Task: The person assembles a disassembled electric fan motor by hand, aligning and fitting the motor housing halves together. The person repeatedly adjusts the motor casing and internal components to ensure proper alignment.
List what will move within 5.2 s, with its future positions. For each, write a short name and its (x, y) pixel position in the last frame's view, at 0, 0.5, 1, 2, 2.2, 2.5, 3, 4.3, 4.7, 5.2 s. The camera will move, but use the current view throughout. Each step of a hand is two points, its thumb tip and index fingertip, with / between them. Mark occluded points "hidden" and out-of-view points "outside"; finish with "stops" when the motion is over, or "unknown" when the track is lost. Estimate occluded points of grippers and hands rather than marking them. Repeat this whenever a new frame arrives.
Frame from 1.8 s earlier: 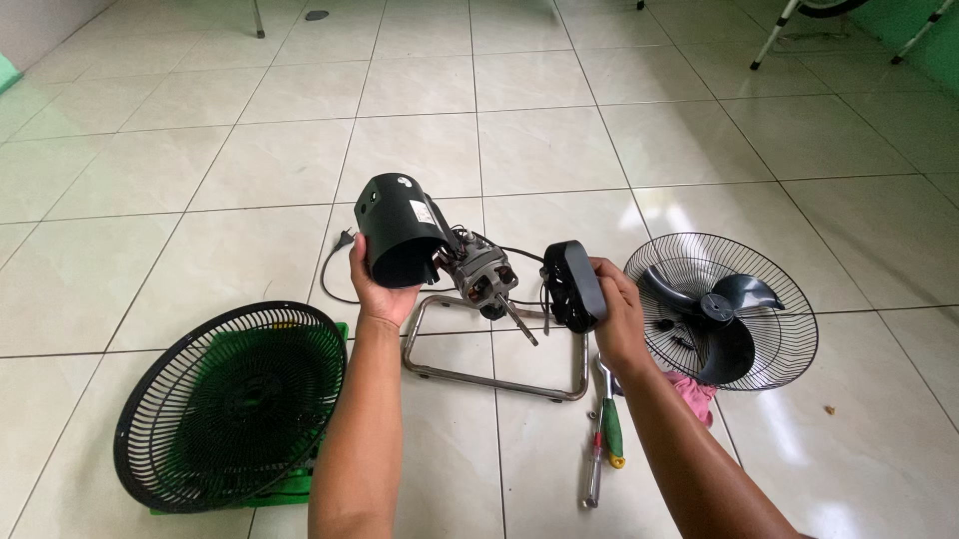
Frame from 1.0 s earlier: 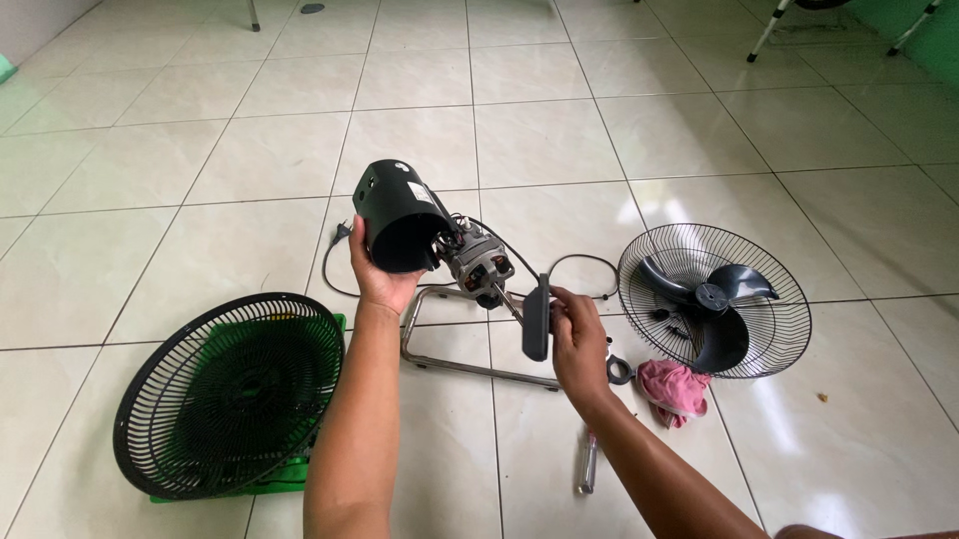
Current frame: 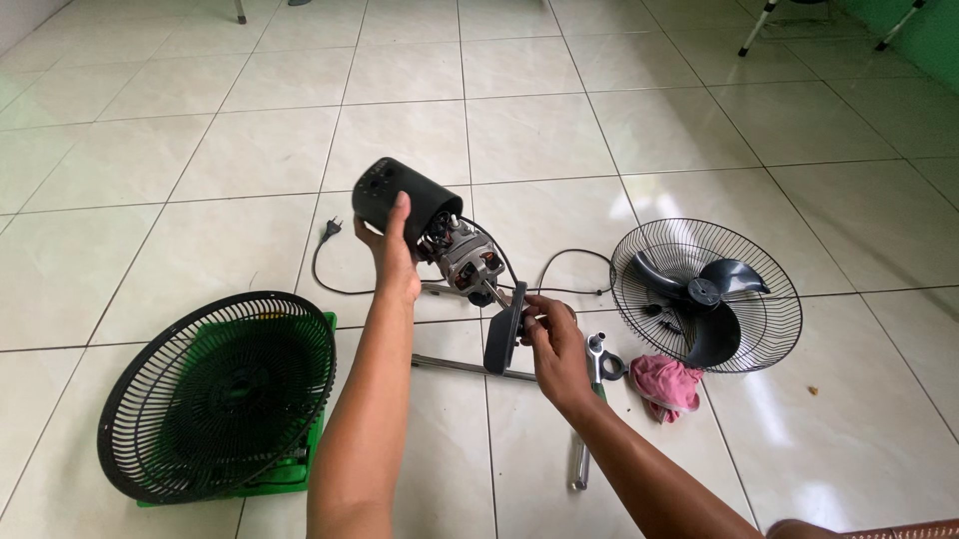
black cylindrical motor housing: (405, 202) (427, 214) (426, 215) (420, 226) (429, 224) (444, 228) (443, 232) stops
black motor front cover: (505, 329) (513, 319) (515, 317) (503, 320) (502, 319) (501, 318) (504, 315) (486, 302) stops
left hand: (402, 200)/(356, 210) (427, 209)/(383, 219) (430, 218)/(379, 214) (422, 222)/(374, 229) (418, 218)/(387, 226) (433, 223)/(408, 228) (435, 232)/(407, 232) (439, 231)/(407, 231) (442, 234)/(398, 233) (444, 239)/(398, 233)
right hand: (532, 317)/(524, 302) (536, 310)/(530, 292) (536, 307)/(528, 294) (528, 307)/(517, 300) (527, 310)/(517, 302) (527, 306)/(517, 298) (529, 305)/(521, 295) (505, 313)/(508, 299) (506, 309)/(515, 294) (507, 302)/(510, 293)

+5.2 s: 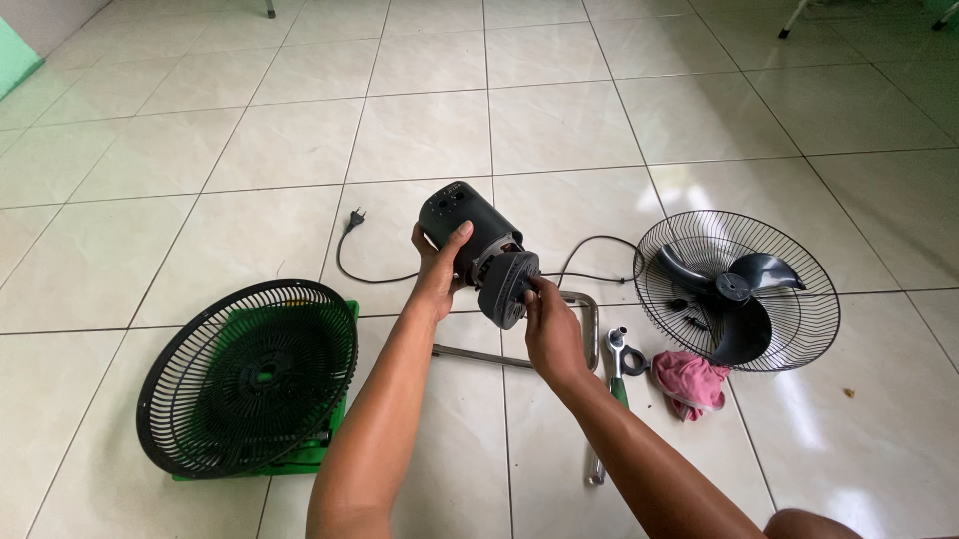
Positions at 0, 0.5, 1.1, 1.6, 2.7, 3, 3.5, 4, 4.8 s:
black cylindrical motor housing: (468, 226) (462, 229) (450, 252) (463, 260) (434, 254) (462, 254) (461, 253) (462, 254) (476, 257)
black motor front cover: (508, 287) (515, 277) (532, 258) (540, 263) (543, 256) (539, 258) (542, 250) (535, 253) (547, 231)
fan motor on metal stand: (493, 256) (491, 257) (501, 258) (509, 265) (497, 265) (508, 263) (510, 261) (508, 261) (518, 247)
left hand: (467, 229)/(420, 222) (467, 227)/(412, 234) (465, 239)/(409, 265) (440, 245)/(419, 276) (410, 242)/(396, 262) (442, 239)/(419, 262) (435, 244)/(421, 262) (451, 252)/(421, 261) (470, 271)/(429, 274)
right hand: (529, 292)/(532, 283) (537, 279)/(538, 271) (556, 252)/(541, 254) (561, 257)/(551, 256) (535, 286)/(557, 254) (531, 309)/(555, 251) (535, 261)/(553, 251) (516, 250)/(544, 257) (530, 235)/(556, 218)

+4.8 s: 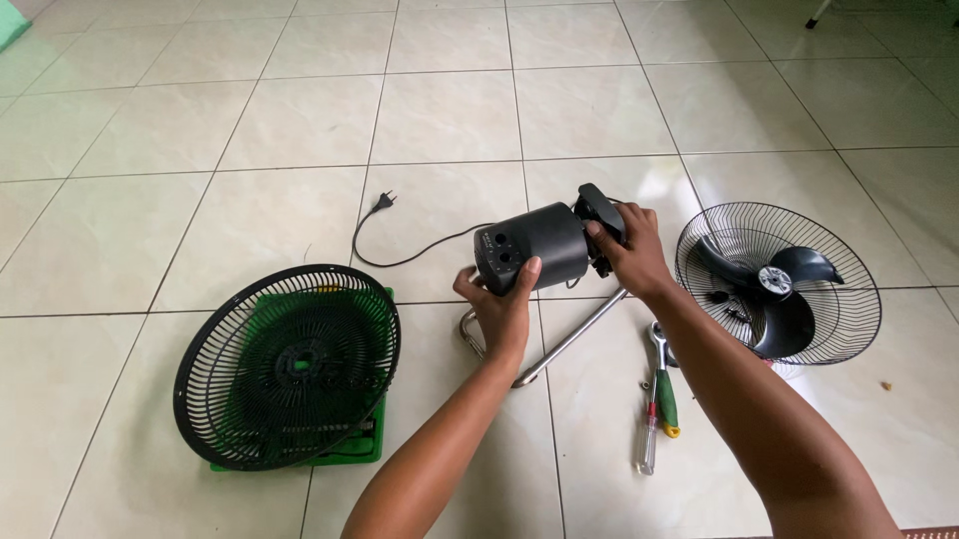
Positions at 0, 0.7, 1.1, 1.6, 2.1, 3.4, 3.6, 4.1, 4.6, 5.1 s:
black cylindrical motor housing: (532, 249) (530, 243) (532, 241) (535, 241) (531, 241) (497, 238) (508, 239) (503, 239) stops
fan motor on metal stand: (578, 240) (582, 242) (585, 241) (585, 240) (580, 241) (556, 240) stops
left hand: (533, 263)/(478, 265) (523, 243)/(482, 236) (538, 235)/(479, 221) (534, 237)/(487, 234) (526, 234)/(486, 230) (479, 241)/(453, 231) (493, 244)/(459, 221) (486, 240)/(469, 225) (482, 238)/(468, 226) (476, 237)/(466, 225)
right hand: (586, 227)/(606, 210) (592, 228)/(600, 238) (592, 228)/(600, 239) (589, 229)/(598, 232) (589, 228)/(602, 236) (583, 228)/(595, 248) stops

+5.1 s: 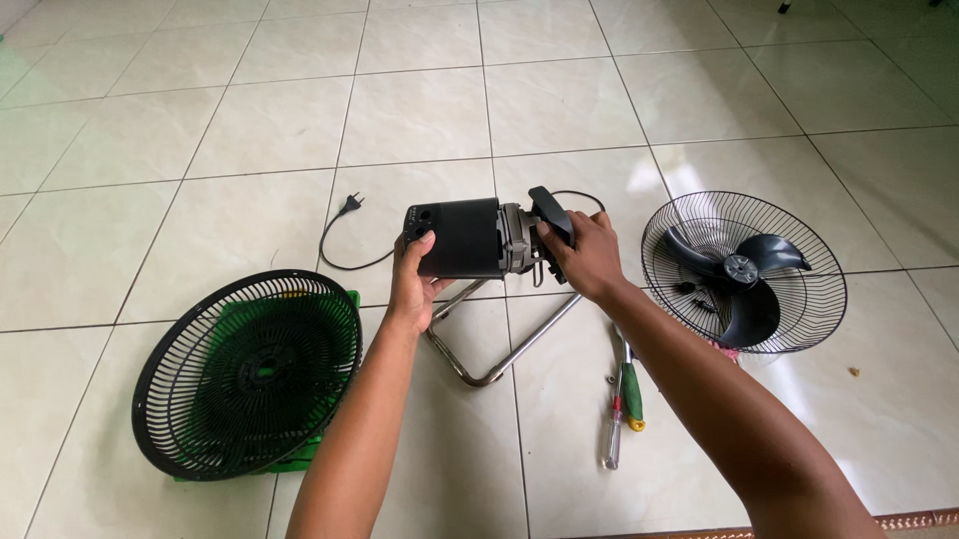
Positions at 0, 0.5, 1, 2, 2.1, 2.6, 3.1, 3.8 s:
black cylindrical motor housing: (453, 238) (442, 235) (461, 235) (479, 238) (479, 238) (466, 237) (389, 240) (393, 212)
black motor front cover: (550, 229) (550, 229) (550, 228) (547, 229) (548, 229) (550, 228) (564, 226) (598, 232)
left hand: (427, 240)/(423, 227) (419, 228)/(409, 219) (444, 221)/(413, 212) (466, 236)/(430, 226) (470, 236)/(428, 225) (447, 236)/(430, 224) (354, 248)/(383, 241) (340, 232)/(382, 219)
right hand: (538, 224)/(553, 240) (537, 224)/(557, 245) (537, 224)/(555, 242) (536, 222)/(553, 240) (537, 224)/(555, 247) (536, 224)/(556, 249) (559, 216)/(573, 241) (590, 270)/(587, 240)

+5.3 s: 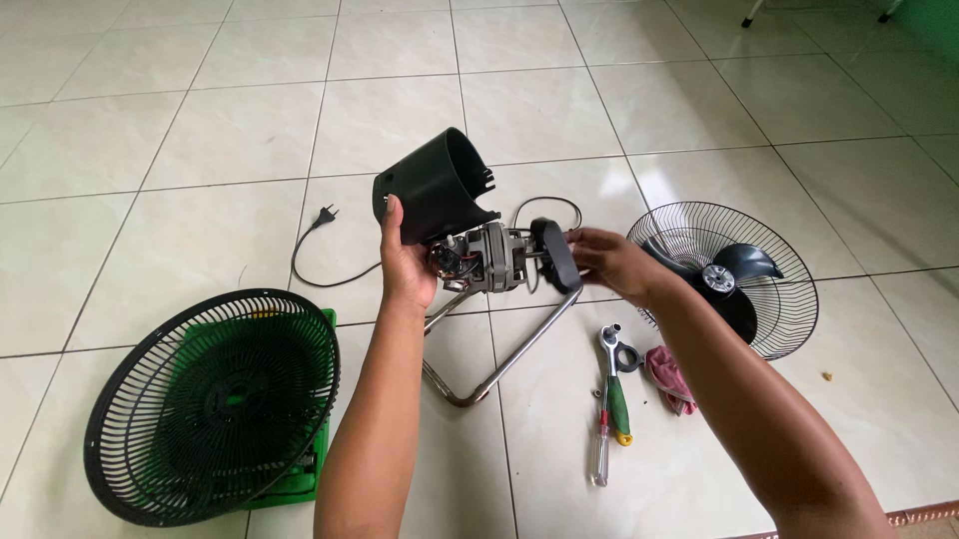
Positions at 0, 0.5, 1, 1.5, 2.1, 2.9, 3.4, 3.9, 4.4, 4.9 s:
black cylindrical motor housing: (432, 187) (415, 188) (431, 185) (427, 177) (424, 171) (420, 181) (416, 188) (411, 186) (372, 244) (406, 260)
black motor front cover: (554, 255) (562, 265) (563, 263) (547, 266) (578, 264) (574, 266) (572, 253) (561, 254) (553, 255) (549, 254)
left hand: (390, 202)/(423, 191) (366, 213)/(403, 191) (392, 207)/(424, 194) (385, 203)/(424, 186) (382, 205)/(418, 180) (370, 209)/(407, 184) (364, 217)/(407, 191) (364, 215)/(395, 190) (340, 256)/(354, 241) (381, 268)/(367, 242)
right hand: (568, 248)/(555, 246) (578, 253)/(562, 241) (577, 251)/(559, 239) (565, 217)/(549, 231) (570, 236)/(563, 222) (584, 216)/(562, 238) (594, 247)/(577, 235) (577, 248)/(571, 254) (570, 248)/(560, 260) (569, 248)/(557, 260)

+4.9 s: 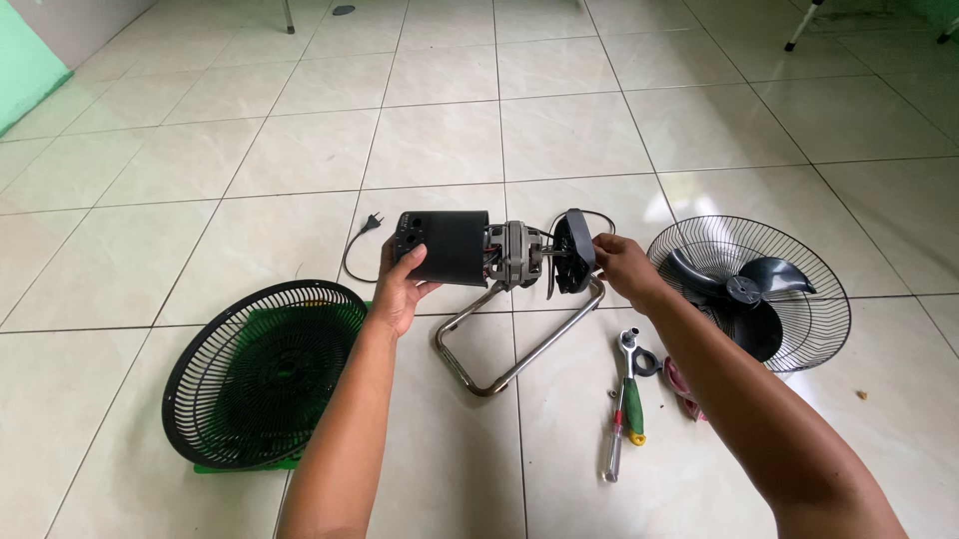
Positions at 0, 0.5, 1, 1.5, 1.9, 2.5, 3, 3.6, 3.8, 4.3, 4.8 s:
black cylindrical motor housing: (442, 247) (470, 246) (453, 243) (451, 241) (469, 240) (420, 236) (440, 247) (479, 250) stops
left hand: (420, 250)/(409, 231) (455, 247)/(423, 221) (429, 234)/(428, 231) (424, 235)/(424, 229) (446, 233)/(431, 219) (387, 232)/(403, 232) (412, 243)/(428, 242) (456, 252)/(453, 238) (459, 252)/(451, 242) (470, 256)/(443, 236) (474, 259)/(442, 229)
right hand: (590, 244)/(580, 256) (587, 245)/(578, 256) (585, 240)/(578, 257) (583, 242)/(577, 257) (583, 242)/(573, 255) (580, 241)/(575, 257) (581, 240)/(571, 254) (579, 240)/(569, 252) (580, 241)/(570, 252) (580, 239)/(566, 246) (578, 239)/(564, 244)

